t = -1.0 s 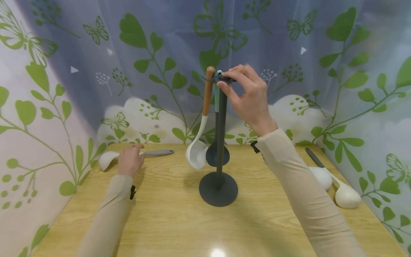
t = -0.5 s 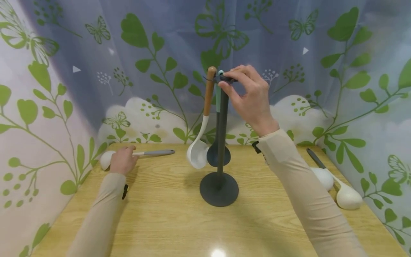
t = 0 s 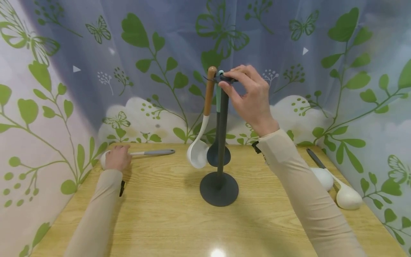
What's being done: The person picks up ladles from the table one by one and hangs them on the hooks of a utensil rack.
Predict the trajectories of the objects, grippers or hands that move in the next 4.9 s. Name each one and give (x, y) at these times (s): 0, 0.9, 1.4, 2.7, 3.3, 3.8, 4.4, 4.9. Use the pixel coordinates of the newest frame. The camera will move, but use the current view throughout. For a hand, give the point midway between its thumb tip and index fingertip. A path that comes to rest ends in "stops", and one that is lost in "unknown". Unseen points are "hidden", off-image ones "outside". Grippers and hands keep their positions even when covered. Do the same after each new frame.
white ladle with light gray handle: (135, 153) (136, 155) (137, 157) (143, 156) (145, 151) (146, 145) (148, 138) (151, 135)
left hand: (134, 148) (135, 155) (136, 158) (142, 160) (145, 155) (146, 153) (148, 148) (153, 144)

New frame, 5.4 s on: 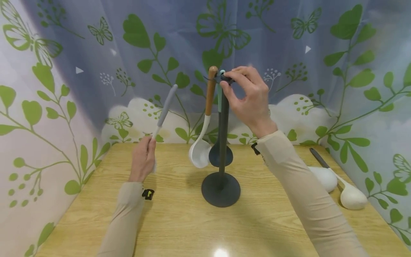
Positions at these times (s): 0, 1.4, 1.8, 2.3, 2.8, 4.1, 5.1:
white ladle with light gray handle: (157, 131) (174, 123) (178, 122) (183, 123) (189, 123) (197, 125) (197, 125)
left hand: (158, 141) (174, 134) (178, 133) (181, 135) (187, 139) (192, 127) (209, 74)

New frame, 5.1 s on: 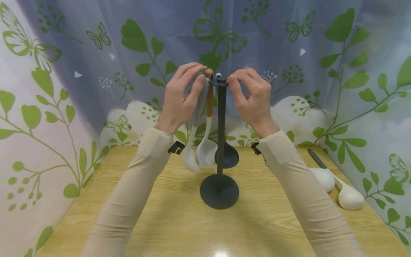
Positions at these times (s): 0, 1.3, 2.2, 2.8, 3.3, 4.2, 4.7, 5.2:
white ladle with wooden handle: (317, 175) (317, 175) (317, 175) (317, 175) (317, 175) (317, 175) (284, 163) (287, 163)
left hand: (205, 77) (220, 78) stops
right hand: (228, 83) (228, 82) (245, 76) (242, 120) (247, 138) (275, 159) (291, 165) (296, 168)

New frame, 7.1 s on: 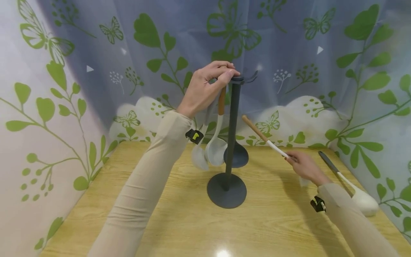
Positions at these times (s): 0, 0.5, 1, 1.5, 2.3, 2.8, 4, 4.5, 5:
white ladle with wooden handle: (279, 151) (276, 137) (273, 124) (272, 121) (270, 118) (266, 119) (253, 122) stops
right hand: (280, 156) (279, 144) (273, 137) (271, 134) (268, 134) (266, 134) (251, 137) stops

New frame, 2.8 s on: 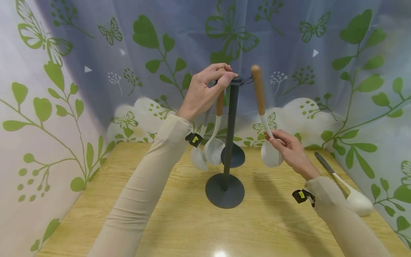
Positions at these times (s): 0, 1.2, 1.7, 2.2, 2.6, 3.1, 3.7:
white ladle with wooden handle: (263, 119) (250, 122) stops
right hand: (264, 135) (248, 138) (246, 139) (248, 137) (254, 137) (262, 143) (278, 153)

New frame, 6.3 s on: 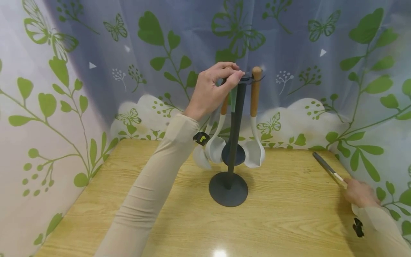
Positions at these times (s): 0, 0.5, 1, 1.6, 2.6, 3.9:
cream ladle with dark gray handle: hidden (336, 171) (331, 163) (323, 156) (307, 138) (299, 129)

